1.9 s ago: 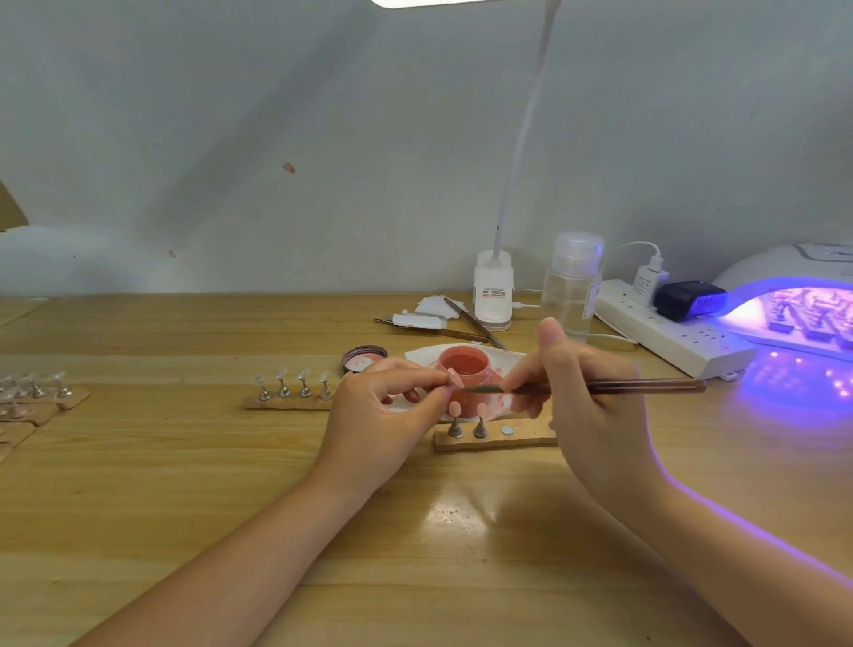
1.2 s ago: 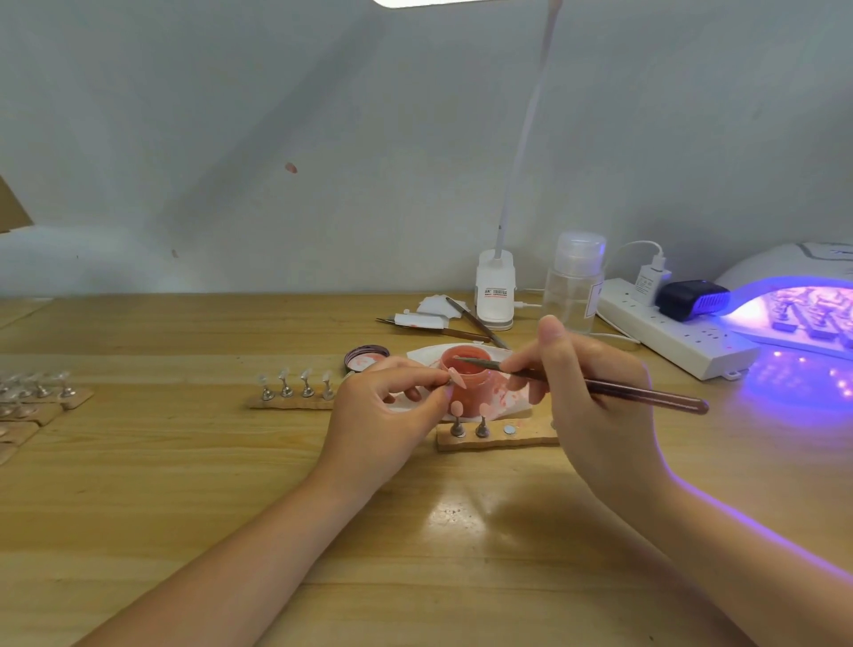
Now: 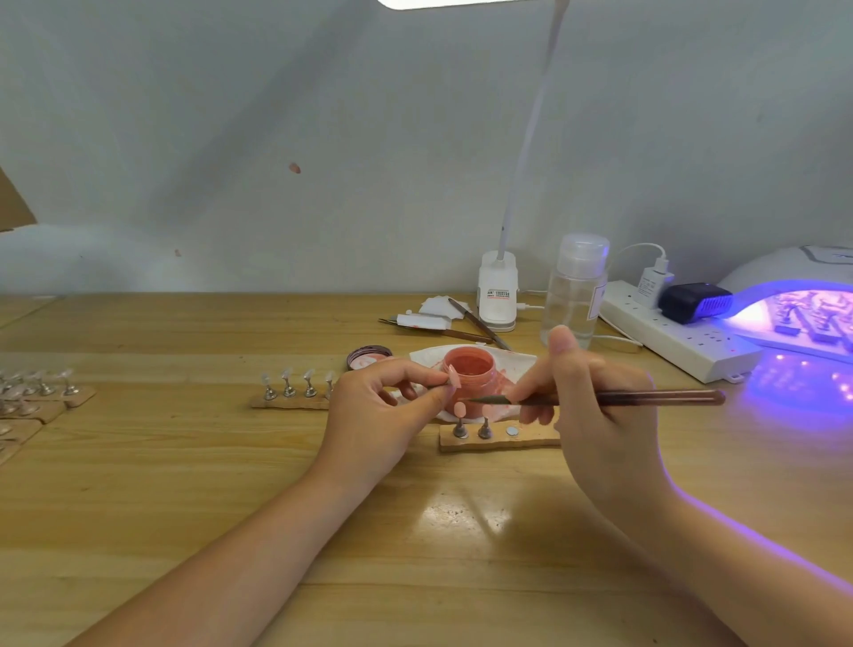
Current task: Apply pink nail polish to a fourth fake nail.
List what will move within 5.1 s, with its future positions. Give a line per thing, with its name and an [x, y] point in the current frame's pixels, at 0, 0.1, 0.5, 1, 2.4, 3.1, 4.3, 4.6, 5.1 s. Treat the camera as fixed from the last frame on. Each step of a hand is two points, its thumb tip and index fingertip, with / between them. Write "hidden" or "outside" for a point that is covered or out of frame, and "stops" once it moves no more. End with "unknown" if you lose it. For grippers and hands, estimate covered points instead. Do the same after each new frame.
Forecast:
brown-handled nail brush: [596, 398] [583, 394] [578, 398] [574, 386] [592, 391] [581, 386] [608, 380] [639, 370] [602, 375]
fake nail on metal stand: [445, 383] [445, 383] [444, 382] [442, 381] [436, 381] [433, 376] [422, 375] [424, 377] [437, 371]
left hand: [454, 387]/[455, 382] [455, 386]/[458, 382] [452, 386]/[455, 383] [454, 383]/[454, 383] [453, 378]/[450, 379] [452, 375]/[450, 376] [439, 373]/[436, 373] [439, 381]/[439, 381] [443, 376]/[455, 365]
right hand: [548, 331]/[506, 394] [539, 327]/[499, 380] [525, 336]/[496, 389] [532, 322]/[497, 367] [563, 327]/[507, 383] [549, 327]/[500, 373] [574, 339]/[548, 386] [607, 314]/[577, 378] [569, 310]/[517, 356]

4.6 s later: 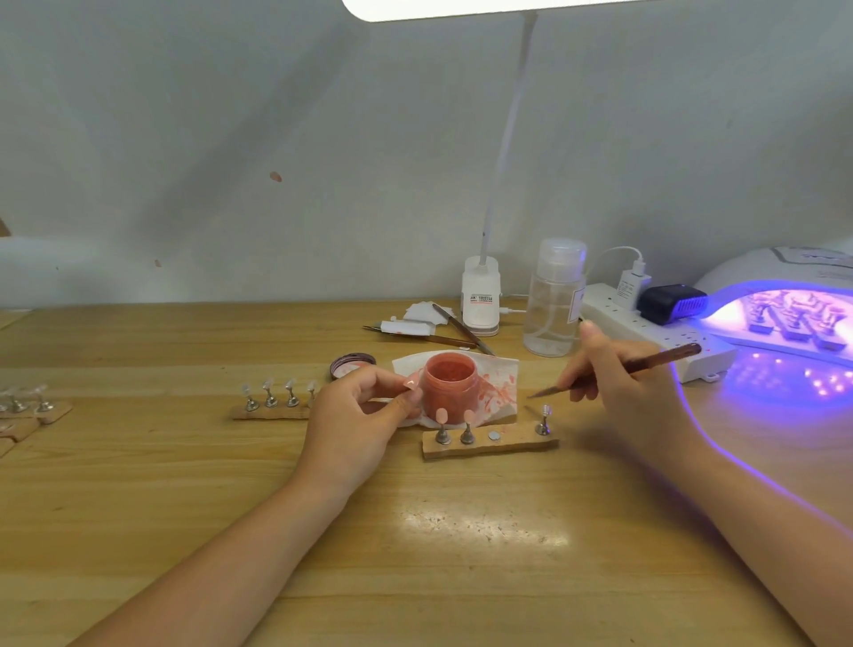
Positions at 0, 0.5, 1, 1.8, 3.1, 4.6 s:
brown-handled nail brush: [614, 372] [574, 379] [551, 382] [569, 379] [544, 388] [545, 420]
fake nail on metal stand: [405, 384] [417, 378] [419, 380] [424, 387] [428, 395] [494, 425]
left hand: [421, 387]/[420, 388] [424, 383]/[434, 372] [425, 384]/[441, 370] [428, 393]/[447, 380] [451, 399]/[457, 395] [475, 454]/[439, 409]
right hand: [583, 318]/[555, 382] [541, 316]/[492, 363] [518, 320]/[474, 370] [526, 316]/[486, 388] [481, 355]/[474, 362] [485, 422]/[488, 396]

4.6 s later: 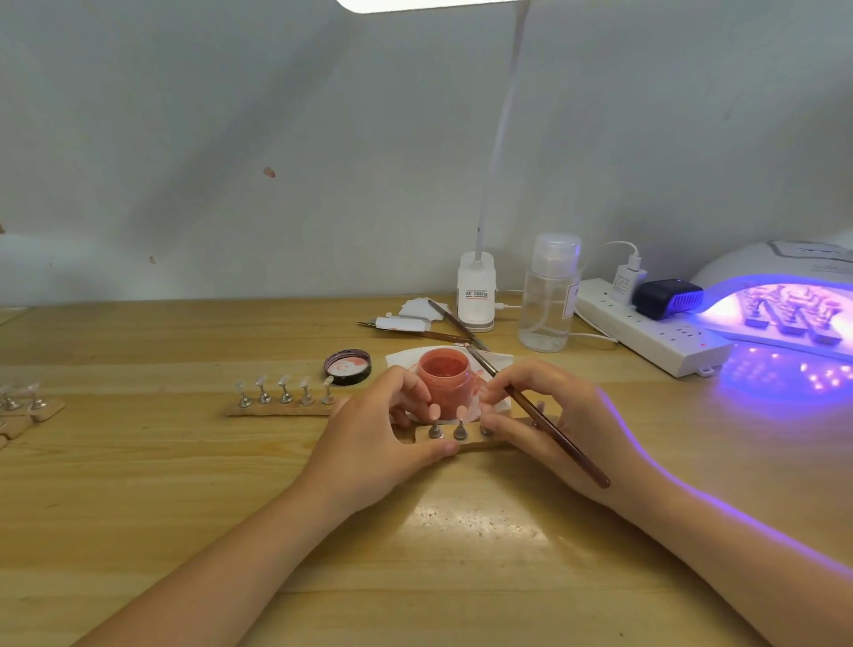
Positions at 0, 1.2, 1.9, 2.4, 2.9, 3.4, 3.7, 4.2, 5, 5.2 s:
brown-handled nail brush: [537, 415] [578, 397] [535, 368] [489, 300] [504, 289] [555, 294] [561, 325] [559, 380] [548, 378] [543, 366]
fake nail on metal stand: [537, 415] [517, 387] [437, 392] [405, 372] stops
left hand: [467, 449]/[432, 405] [473, 421]/[438, 405] [449, 399]/[453, 365] [420, 381]/[417, 373] [419, 377]/[419, 372] [417, 380]/[422, 373] [420, 381]/[425, 373] stops
right hand: [477, 418]/[480, 391] [506, 385]/[524, 356] [471, 345]/[471, 336] [461, 243]/[440, 329] [465, 243]/[470, 313] [526, 248]/[510, 307] [530, 272]/[481, 310] [511, 311]/[466, 370] [510, 311]/[458, 370] [518, 303]/[461, 358]

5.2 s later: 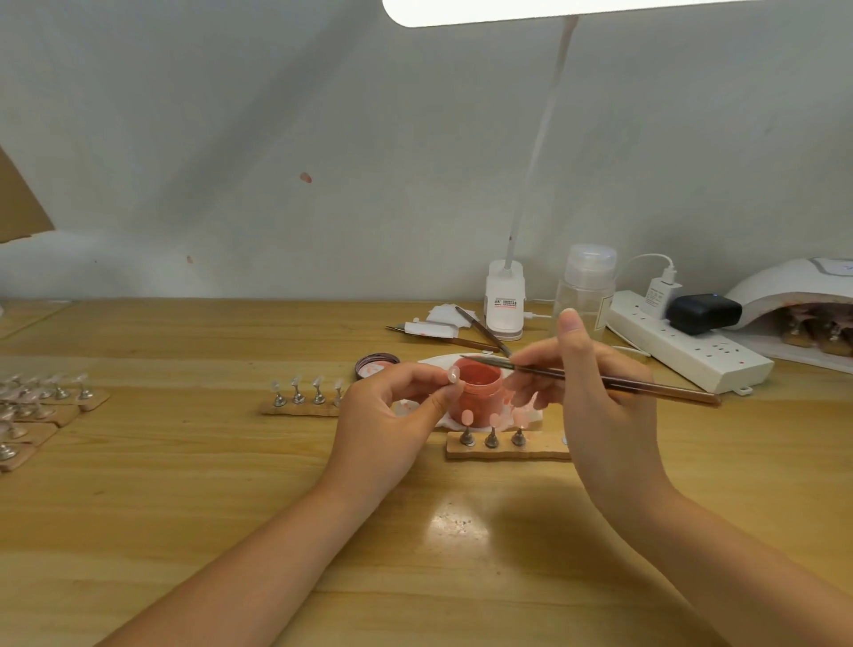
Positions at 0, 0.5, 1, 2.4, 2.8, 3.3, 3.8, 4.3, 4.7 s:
brown-handled nail brush: [590, 379] [600, 388] [597, 400] [572, 408] [580, 427] [573, 415] [601, 415] stops
right hand: [565, 315]/[506, 368] [570, 321]/[503, 377] [549, 325]/[502, 386] [512, 349]/[497, 353] [517, 356]/[485, 414] [524, 348]/[481, 401] [544, 344]/[494, 402] [538, 331]/[495, 408] [532, 334]/[491, 399]

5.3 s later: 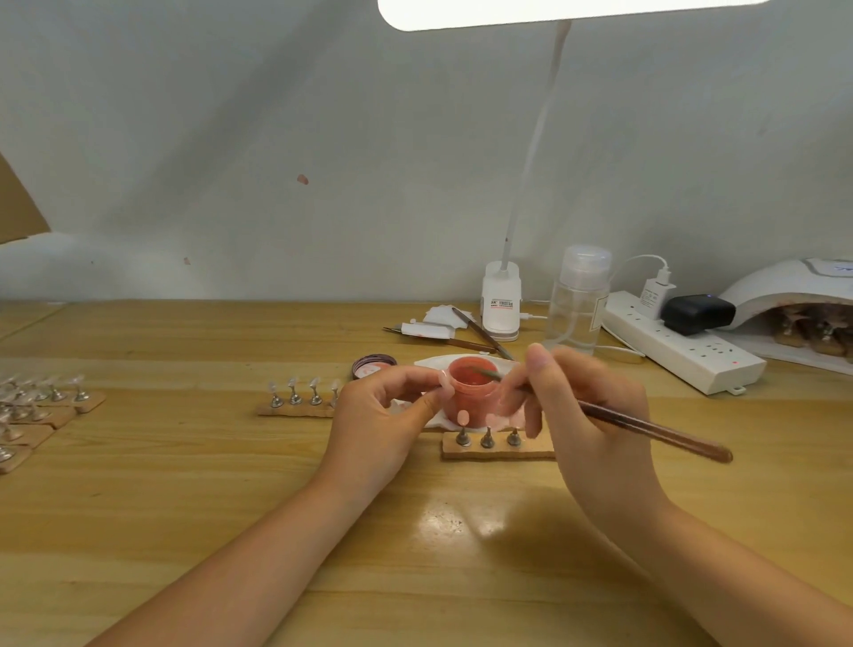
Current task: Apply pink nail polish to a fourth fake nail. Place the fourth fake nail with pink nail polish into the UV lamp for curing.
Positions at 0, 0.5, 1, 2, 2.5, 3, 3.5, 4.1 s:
brown-handled nail brush: [600, 412] [526, 413] [543, 406] [636, 442] [598, 475] [578, 437] stops
fake nail on metal stand: [513, 434] [513, 434] [513, 434] [513, 434] [512, 387] [714, 309] [804, 323] [805, 321]
fake nail on metal stand: [440, 386] [464, 397] [482, 387] [565, 431] [558, 379] [776, 309] [833, 315] [825, 311]
wooden holder strip for four nails: [508, 448] [508, 448] [508, 448] [514, 447] [512, 399] [720, 319] [810, 329] [808, 329]
left hand: [451, 390]/[457, 381] [475, 412]/[484, 391] [492, 420]/[484, 393] [476, 460]/[464, 414] [473, 427]/[447, 381] [661, 342]/[628, 286] [779, 338]/[762, 314] [781, 338]/[769, 327]
right hand: [519, 350]/[496, 386] [452, 417]/[472, 364] [465, 387]/[485, 349] [567, 443]/[564, 392] [579, 441]/[543, 418] [707, 382]/[696, 386] outside outside

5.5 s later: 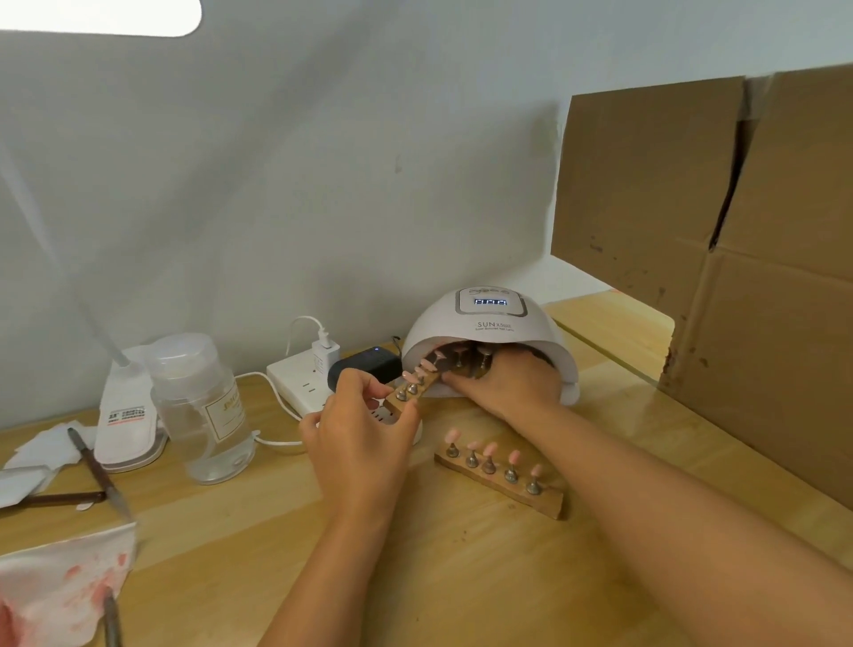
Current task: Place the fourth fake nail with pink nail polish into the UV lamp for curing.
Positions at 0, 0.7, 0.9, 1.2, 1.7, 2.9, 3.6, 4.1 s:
fake nail on metal stand: [421, 375] [429, 378] [430, 379] [448, 366] [460, 366] [472, 365] stops
fake nail on metal stand: hidden [447, 366] [446, 367] [461, 357] [467, 355] [475, 353] stops
wooden holder strip for four nails: [414, 388] [423, 393] [423, 394] [442, 380] [458, 378] [472, 374] stops
wooden holder strip with five nails: [482, 360] [518, 365] [517, 368] stops
wooden holder strip with five nails: [461, 360] [498, 367] stops
left hand: [407, 398]/[385, 396] [418, 398]/[388, 402] [423, 401]/[391, 400] [441, 385]/[413, 381] [447, 387]/[433, 374] [450, 422]/[447, 435] [433, 428]/[431, 445] [428, 428]/[431, 445]
right hand: [437, 362]/[473, 345] [489, 374]/[509, 376] [475, 380]/[510, 373] [528, 382]/[548, 399] [541, 386]/[554, 404] [510, 287]/[483, 282] [554, 437]/[561, 425] [526, 505]/[562, 498]

